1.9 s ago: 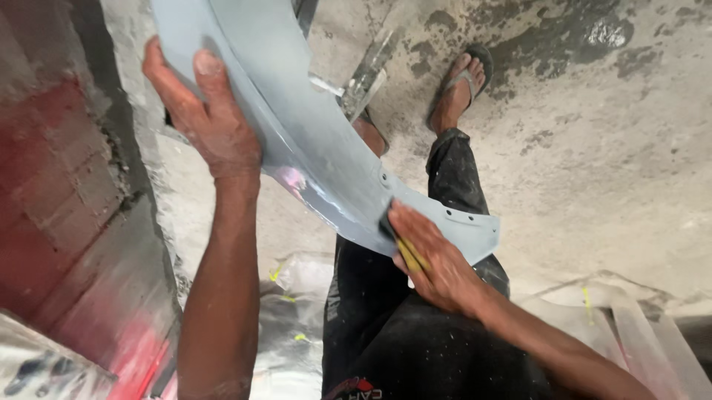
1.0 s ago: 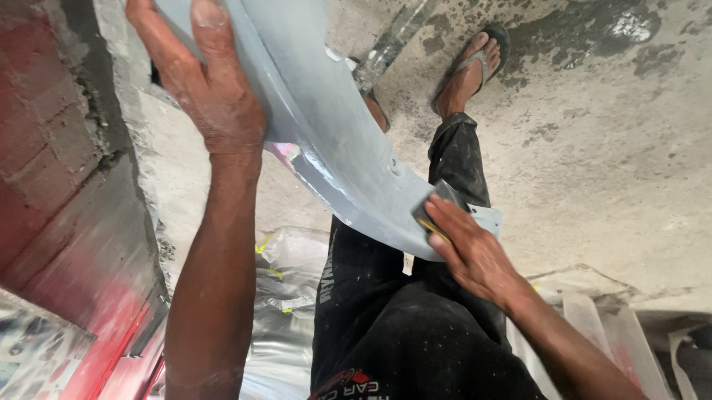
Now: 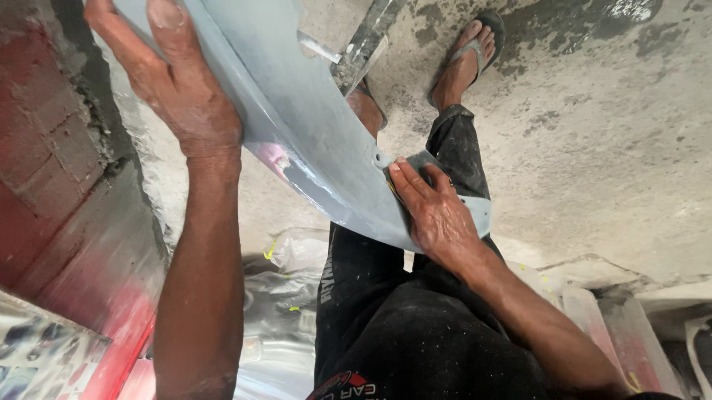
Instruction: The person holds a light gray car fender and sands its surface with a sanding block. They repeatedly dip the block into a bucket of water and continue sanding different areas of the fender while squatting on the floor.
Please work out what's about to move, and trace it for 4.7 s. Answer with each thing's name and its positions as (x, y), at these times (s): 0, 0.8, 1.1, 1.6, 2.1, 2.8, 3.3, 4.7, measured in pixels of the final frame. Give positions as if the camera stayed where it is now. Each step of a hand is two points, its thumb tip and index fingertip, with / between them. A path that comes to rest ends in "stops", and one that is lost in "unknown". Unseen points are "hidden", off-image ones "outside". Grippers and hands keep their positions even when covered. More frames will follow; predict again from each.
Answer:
dark and yellow sanding block: (412, 174) (409, 178) (413, 167) (410, 150) (402, 155) (398, 152) (398, 151) (394, 161)
left hand: (162, 24)/outside (163, 27)/outside (168, 29)/outside (172, 29)/outside (181, 33)/outside (181, 31)/outside (177, 27)/outside (175, 42)/(119, 13)
right hand: (428, 213)/(398, 169) (404, 212)/(384, 174) (414, 200)/(389, 167) (391, 159)/(397, 146) (376, 160)/(387, 150) (374, 147)/(385, 143) (380, 146)/(394, 141) (370, 161)/(375, 155)

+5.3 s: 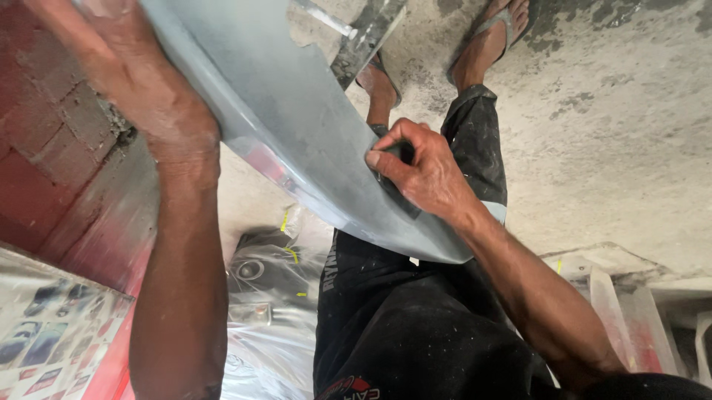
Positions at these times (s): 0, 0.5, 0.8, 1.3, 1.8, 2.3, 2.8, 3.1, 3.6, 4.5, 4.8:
dark and yellow sanding block: (398, 161) (410, 149) (404, 161) (416, 173) (413, 155) (405, 157) (414, 157) (401, 148) (433, 168) (440, 175) (438, 214)
left hand: (121, 17)/outside (122, 28)/outside (124, 31)/outside (121, 33)/outside (116, 26)/outside (115, 29)/outside (122, 34)/outside (126, 40)/outside (120, 46)/outside (112, 33)/outside (115, 38)/outside
right hand: (367, 154)/(378, 149) (393, 133)/(405, 132) (384, 178)/(393, 172) (388, 174)/(396, 172) (392, 155)/(402, 153) (379, 151)/(388, 147) (384, 166)/(391, 158) (379, 158)/(392, 149) (400, 170)/(408, 166) (416, 157)/(426, 156) (450, 219)/(446, 195)

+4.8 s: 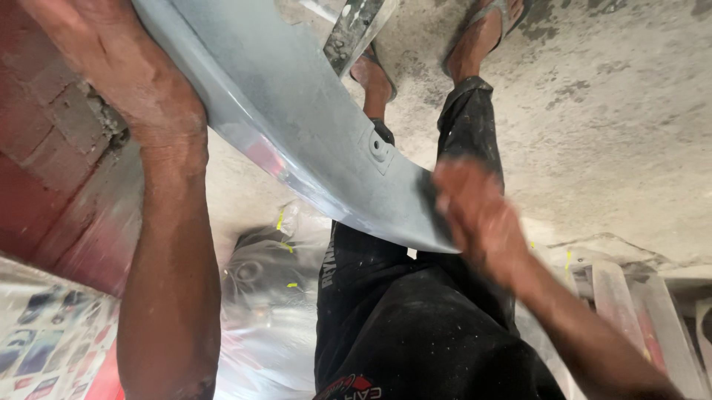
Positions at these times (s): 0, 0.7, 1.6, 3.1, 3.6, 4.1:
light gray car fender: (296, 111) (285, 109) (271, 101) (284, 122) stops
dark and yellow sanding block: (436, 200) (421, 201) (354, 129) (406, 130) (415, 171) (414, 136)
left hand: (96, 9)/outside outside outside outside unknown
right hand: (449, 205)/(445, 181) (399, 243)/(392, 221) (338, 184)/(332, 142) (405, 186)/(378, 148) (410, 208)/(383, 161) (413, 194)/(382, 154)

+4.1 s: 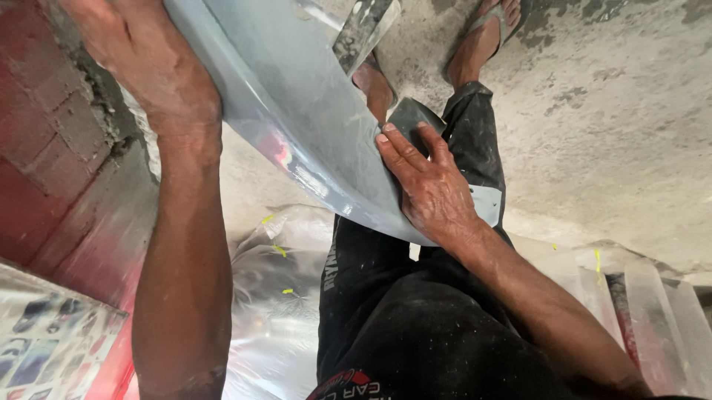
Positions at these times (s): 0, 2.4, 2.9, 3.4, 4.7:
light gray car fender: (296, 106) (301, 110) (288, 97) (271, 78) (238, 88)
dark and yellow sanding block: (412, 124) (432, 171) (418, 182) (352, 140) (304, 79)
left hand: outside (140, 13)/(146, 15) unknown
right hand: (412, 181)/(381, 141) (430, 210)/(408, 177) (416, 218)/(397, 175) (364, 216)/(346, 186) (341, 187)/(276, 143)

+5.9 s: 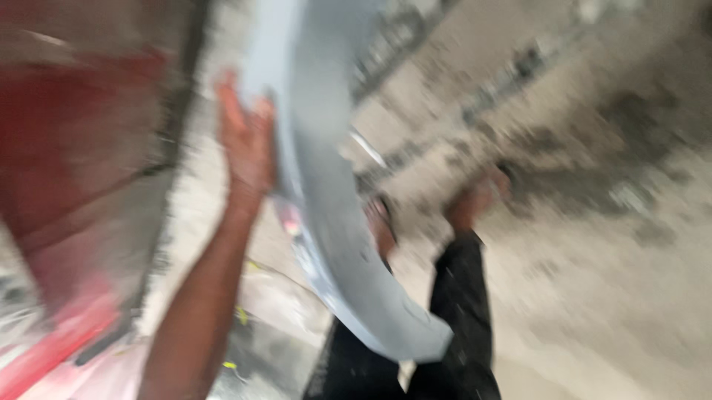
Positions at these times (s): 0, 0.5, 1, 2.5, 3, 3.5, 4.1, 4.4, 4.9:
light gray car fender: (318, 161) (308, 156) (299, 163) (289, 153) (283, 156) (295, 179) (292, 178) (289, 174) (288, 157)
dark and yellow sanding block: hidden hidden hidden hidden hidden (501, 263) (310, 263) (315, 247) (299, 228)
black water bucket: hidden hidden (708, 101) hidden (520, 219) stops
left hand: (264, 100)/(229, 63) (259, 97)/(239, 65) (250, 106)/(233, 76) (243, 111)/(229, 77) (237, 113)/(225, 80) (243, 111)/(226, 78) (247, 118)/(232, 81) (242, 117)/(233, 81) (242, 120)/(231, 83)

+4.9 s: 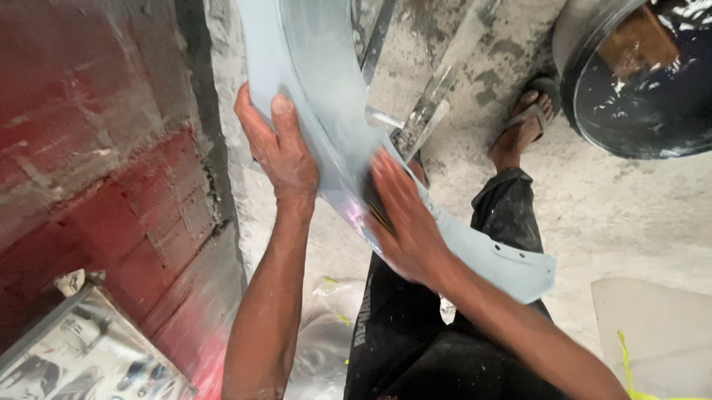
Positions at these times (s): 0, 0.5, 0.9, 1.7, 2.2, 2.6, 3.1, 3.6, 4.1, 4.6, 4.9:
light gray car fender: (336, 128) (307, 105) (314, 110) (289, 82) (336, 188) (341, 198) (334, 132) (331, 130) (321, 119) (317, 120) (312, 120)
dark and yellow sanding block: (376, 194) (321, 76) (336, 92) (307, 82) (269, 23) (255, 37) (358, 185) (361, 173) (349, 141) (343, 100) (339, 91)
right hand: (359, 206)/(371, 150) (313, 114)/(344, 51) (322, 94)/(337, 38) (279, 87)/(303, 10) (259, 66)/outside (258, 90)/(288, 7) (349, 206)/(358, 149) (356, 193)/(369, 142) (342, 157)/(354, 113) (340, 132)/(353, 85) (336, 127)/(347, 79)

